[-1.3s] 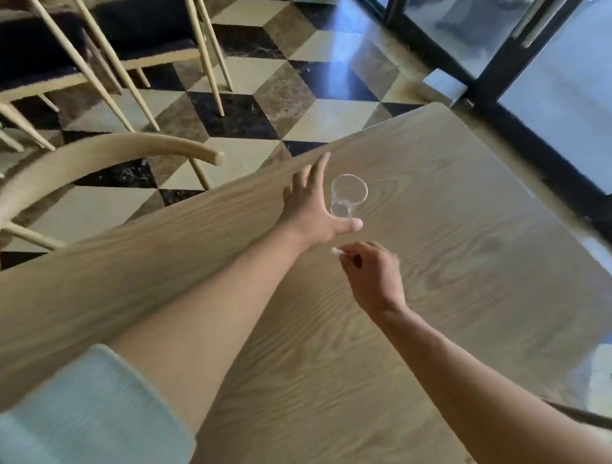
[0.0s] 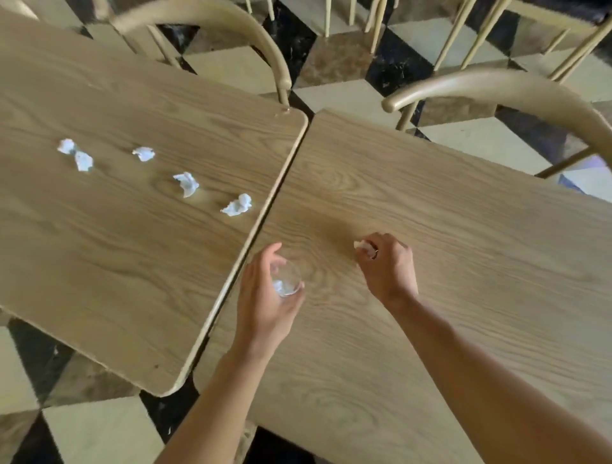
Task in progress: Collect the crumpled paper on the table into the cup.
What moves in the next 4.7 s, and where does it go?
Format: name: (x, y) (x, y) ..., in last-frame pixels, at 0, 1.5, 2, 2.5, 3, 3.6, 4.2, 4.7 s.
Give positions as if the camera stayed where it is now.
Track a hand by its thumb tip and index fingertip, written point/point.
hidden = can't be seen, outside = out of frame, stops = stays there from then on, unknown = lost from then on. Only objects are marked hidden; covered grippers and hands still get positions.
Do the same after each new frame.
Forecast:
clear plastic cup: (284, 278) (49, 219) (43, 213) (65, 254) (85, 436) outside outside outside
crumpled white paper: (281, 287) (51, 225) (49, 220) hidden hidden hidden hidden hidden
left hand: (303, 286)/(279, 247) (69, 218)/(23, 198) (60, 214)/(15, 197) (96, 253)/(12, 233) (106, 421)/(9, 406) outside outside outside
right hand: (359, 248)/(355, 247) (87, 155)/(93, 151) (59, 144)/(76, 144) (44, 271)/(27, 254) outside outside outside outside

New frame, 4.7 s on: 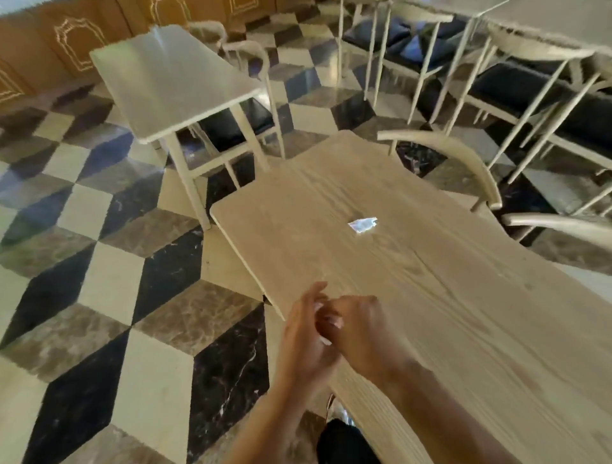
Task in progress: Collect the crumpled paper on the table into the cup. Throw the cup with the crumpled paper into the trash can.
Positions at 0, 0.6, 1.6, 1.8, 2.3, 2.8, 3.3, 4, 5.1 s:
clear plastic cup: (326, 323) (305, 212) hidden hidden hidden (43, 53) (52, 24) (93, 13) (87, 22)
clear plastic cup: hidden hidden hidden (157, 33) (157, 33) (157, 33) (157, 33) (146, 35) (92, 25)
left hand: (351, 329)/(326, 280) (310, 224)/(309, 197) (149, 152)/(146, 134) (93, 139)/(89, 127) (67, 99)/(61, 79) (53, 57)/(41, 44) (57, 23)/(57, 21) (94, 14)/(97, 12) (83, 22)/(92, 23)
right hand: (316, 322)/(317, 319) (366, 213)/(367, 208) (138, 151)/(142, 155) (83, 136)/(88, 141) (63, 98)/(67, 101) (44, 55)/(45, 55) (86, 25)/(83, 25) (140, 31)/(148, 32) (89, 17)/(94, 24)

